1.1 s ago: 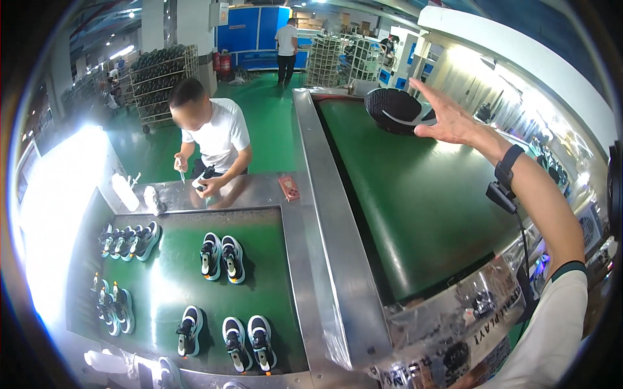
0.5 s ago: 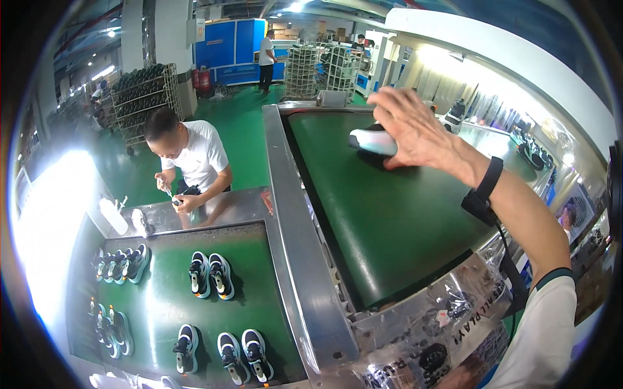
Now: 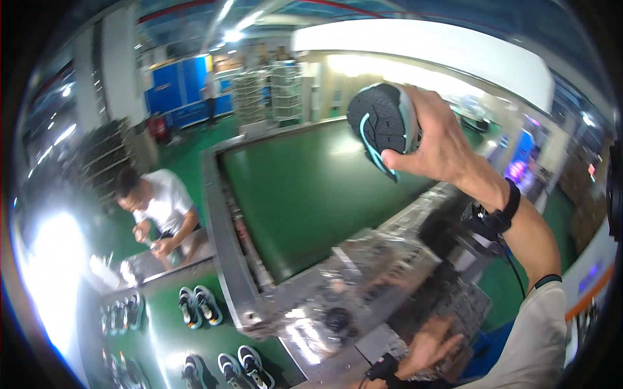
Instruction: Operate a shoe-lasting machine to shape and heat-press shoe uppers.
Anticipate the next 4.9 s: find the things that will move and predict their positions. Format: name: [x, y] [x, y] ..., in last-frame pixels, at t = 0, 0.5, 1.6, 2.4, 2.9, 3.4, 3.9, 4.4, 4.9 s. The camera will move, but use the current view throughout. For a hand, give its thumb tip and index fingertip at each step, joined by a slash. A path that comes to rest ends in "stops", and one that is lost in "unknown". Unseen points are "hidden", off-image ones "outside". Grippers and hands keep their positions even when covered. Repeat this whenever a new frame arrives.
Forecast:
black and teal sneaker: [385, 126] [552, 327] hidden hidden hidden hidden hidden hidden hidden
black and teal sneaker: hidden hidden hidden hidden hidden hidden hidden [309, 386] [223, 297]
left hand: [456, 337]/[451, 317] [510, 361]/[508, 323] unknown
right hand: [387, 154]/[389, 96] [539, 341]/[567, 304] unknown

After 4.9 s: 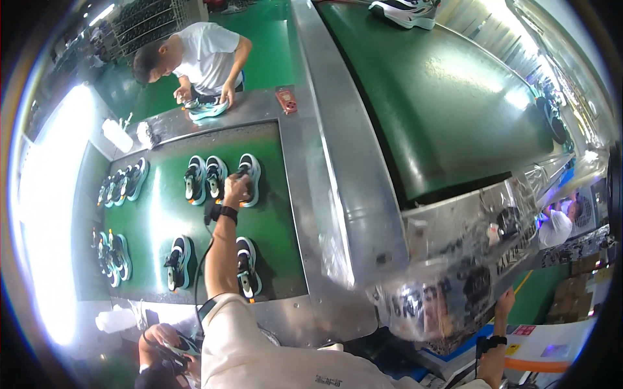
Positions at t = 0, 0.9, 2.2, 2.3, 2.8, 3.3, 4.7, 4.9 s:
black and teal sneaker: [404, 13] [406, 4] [478, 302] [480, 302] [516, 302] outside outside outside
black and teal sneaker: hidden hidden outside outside outside outside outside [473, 382]
left hand: [239, 182]/[235, 181] [379, 18]/outside [460, 316]/[482, 276] [461, 316]/[483, 276] [470, 290]/[472, 256] outside outside [461, 387]/[463, 375]
right hand: [503, 283]/[503, 279] [494, 284]/[493, 284] [477, 322]/[495, 301] [476, 321]/[495, 301] [493, 314]/[517, 307] outside outside outside

